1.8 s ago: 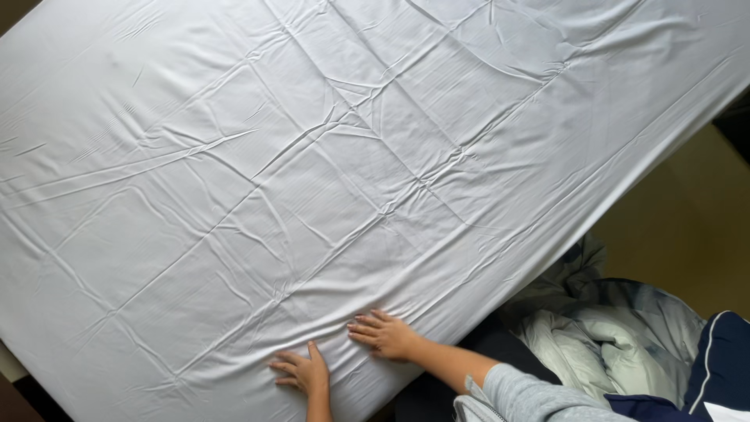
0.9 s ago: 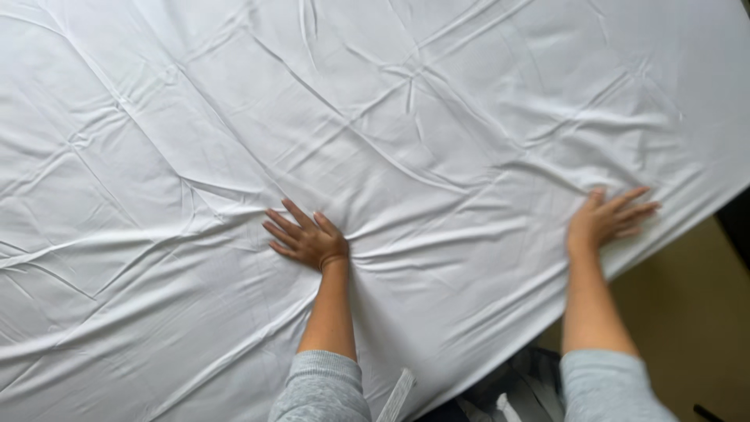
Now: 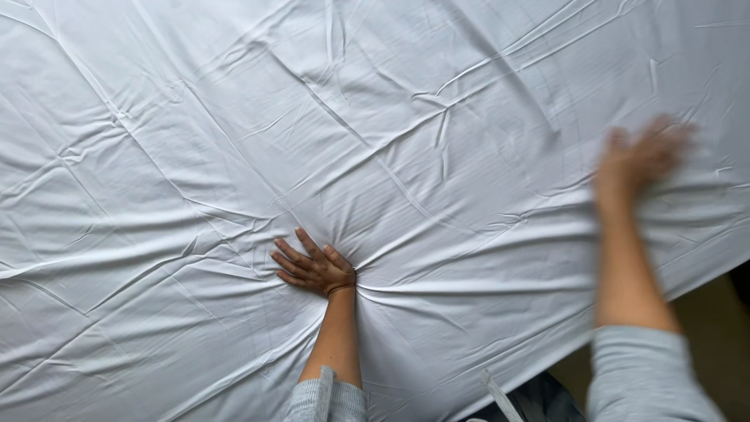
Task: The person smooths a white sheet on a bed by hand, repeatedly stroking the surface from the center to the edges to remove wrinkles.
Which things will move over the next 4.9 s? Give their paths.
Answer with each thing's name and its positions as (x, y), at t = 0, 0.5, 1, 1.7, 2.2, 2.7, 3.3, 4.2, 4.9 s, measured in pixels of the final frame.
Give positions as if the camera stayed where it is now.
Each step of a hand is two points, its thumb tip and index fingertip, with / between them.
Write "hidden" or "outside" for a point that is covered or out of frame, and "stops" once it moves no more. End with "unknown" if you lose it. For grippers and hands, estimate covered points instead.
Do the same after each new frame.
white bed sheet: (352, 199) (361, 217) (322, 253) (337, 281) (450, 353) (447, 305) (410, 299) (446, 263) (465, 283)
left hand: (323, 255)/(297, 237) (327, 264)/(298, 246) (322, 273)/(292, 254) (330, 298)/(300, 279) (434, 400)/(401, 393) (400, 319)/(376, 302) outside/(332, 419) (427, 318)/(408, 304) (519, 303)/(502, 283)
right hand: (620, 134)/(674, 120) (457, 236)/(477, 203) (365, 309)/(383, 273) (490, 290)/(518, 270) (525, 246)/(524, 209) (463, 343)/(458, 317) (565, 219)/(580, 179) (554, 221)/(558, 190) (500, 298)/(493, 279)

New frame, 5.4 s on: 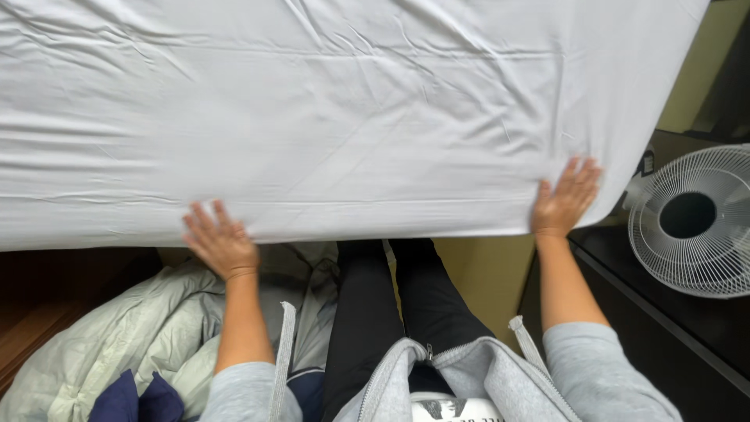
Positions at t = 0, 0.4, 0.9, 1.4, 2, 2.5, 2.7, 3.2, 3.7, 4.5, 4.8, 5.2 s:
white bed sheet: (328, 117) (323, 115) (335, 104) (330, 76) (327, 61) (299, 8) outside outside outside outside outside outside
left hand: (240, 224)/(217, 196) (361, 169)/(347, 135) (235, 171)/(211, 141) (391, 93)/(383, 53) (164, 101)/(128, 72) outside outside outside outside outside outside outside
right hand: (540, 178)/(579, 153) (389, 158)/(401, 124) (560, 109)/(597, 77) (380, 92)/(380, 53) (618, 46)/(659, 15) (357, 6)/outside outside outside outside outside outside outside

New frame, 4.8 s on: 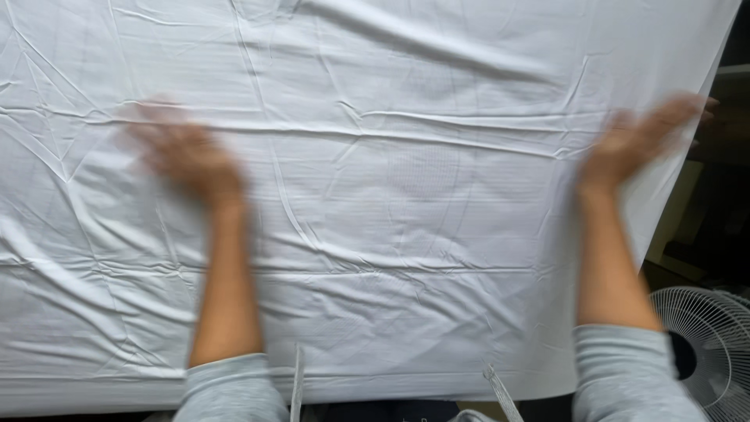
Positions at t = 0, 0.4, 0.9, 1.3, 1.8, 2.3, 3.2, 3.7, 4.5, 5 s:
white bed sheet: (334, 193) (337, 174) (354, 185) (356, 208) (344, 228) (333, 264) (322, 269) (391, 275) (388, 255) (450, 258)
left hand: (190, 135)/(143, 126) (389, 28)/outside (122, 34)/outside (109, 154)/(67, 138) (338, 173)/(329, 139) (165, 301)/(137, 278) (219, 355)/(194, 339) (421, 300)/(400, 284) (418, 302)/(401, 286) (445, 296)/(414, 296)
right hand: (636, 106)/(698, 97) (407, 19)/outside unknown

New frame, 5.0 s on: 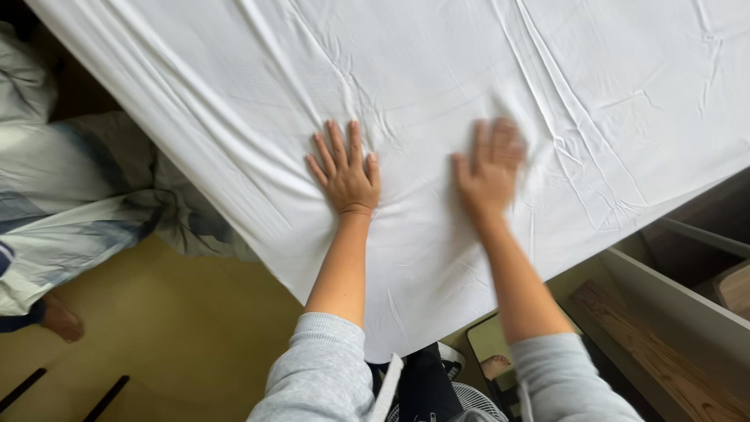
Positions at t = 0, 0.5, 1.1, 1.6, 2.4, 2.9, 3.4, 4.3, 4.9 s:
white bed sheet: (410, 135) (422, 119) (455, 73) (498, 29) (509, 109) (512, 94) (487, 96) (455, 11) outside
left hand: (375, 159)/(356, 127) (370, 158)/(353, 126) (373, 153)/(355, 118) (376, 142)/(355, 106) (424, 198)/(393, 183) (357, 338)/(327, 348) (467, 94)/(453, 62) (314, 25)/outside outside
right hand: (457, 157)/(484, 123) (504, 149)/(533, 118) (611, 71)/(654, 33) (617, 73)/(655, 32) (637, 57)/(669, 5) outside (492, 79)/(505, 31) (499, 67)/(502, 26) (497, 75)/(503, 33)

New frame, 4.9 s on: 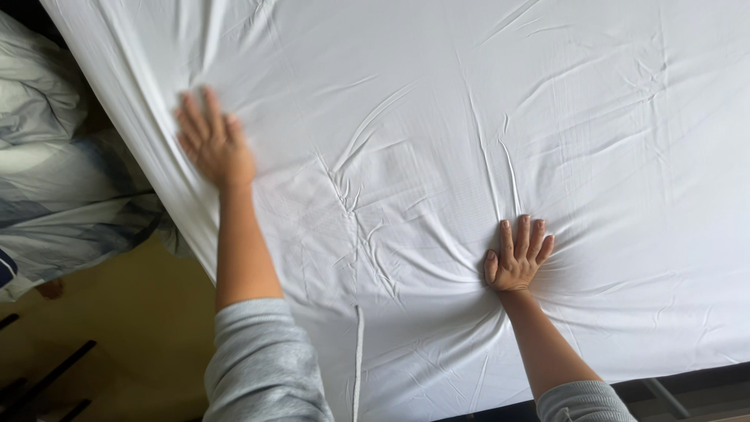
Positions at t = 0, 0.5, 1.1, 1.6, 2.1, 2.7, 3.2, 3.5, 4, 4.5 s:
white bed sheet: (445, 188) (462, 202) (471, 258) (482, 260) (501, 258) (485, 241) (497, 238) (502, 223) (496, 187) (511, 154)
left hand: (232, 116)/(205, 86) (266, 257)/(238, 247) (446, 272)/(439, 246) (442, 272)/(430, 240) (450, 276)/(437, 242) (446, 273)/(435, 240) (445, 273)/(433, 240) (443, 277)/(430, 244) (440, 271)/(427, 239) (446, 268)/(429, 236)
right hand: (490, 257)/(506, 224) (488, 259)/(505, 225) (501, 262)/(518, 228) outside (451, 274)/(457, 238) outside (410, 245)/(406, 200) (591, 111)/(627, 58) outside outside

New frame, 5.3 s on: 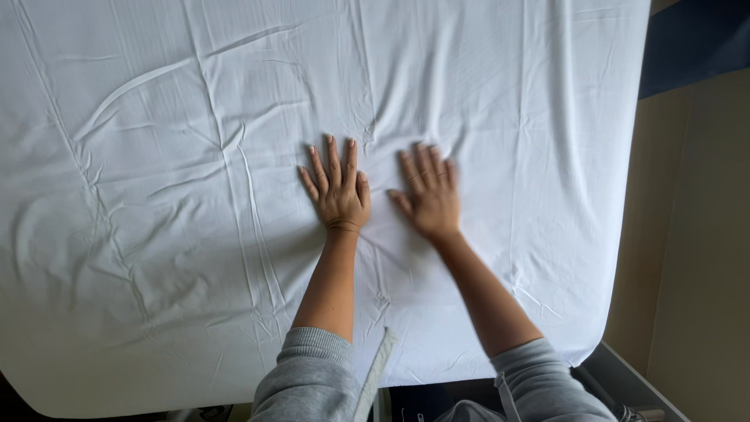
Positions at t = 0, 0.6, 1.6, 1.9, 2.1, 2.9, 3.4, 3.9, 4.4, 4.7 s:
white bed sheet: (316, 199) (298, 133) (279, 101) (294, 98) (299, 104) (319, 173) (289, 222) (290, 240) (288, 226) (280, 232)
left hand: (361, 179)/(353, 147) (362, 175)/(354, 144) (359, 174)/(351, 146) (358, 177)/(351, 147) (358, 173)/(350, 144) (357, 178)/(348, 147) (350, 176)/(340, 146) (247, 308)/(219, 297) (217, 314)/(182, 311) (255, 268)/(231, 250)
right hand: (395, 197)/(407, 158) (359, 131)/(365, 79) (269, 73)/(250, 28) outside outside (546, 49)/(592, 16) (407, 202)/(425, 170) (507, 275)/(544, 260) (447, 241)/(478, 222) (343, 226)/(361, 194)

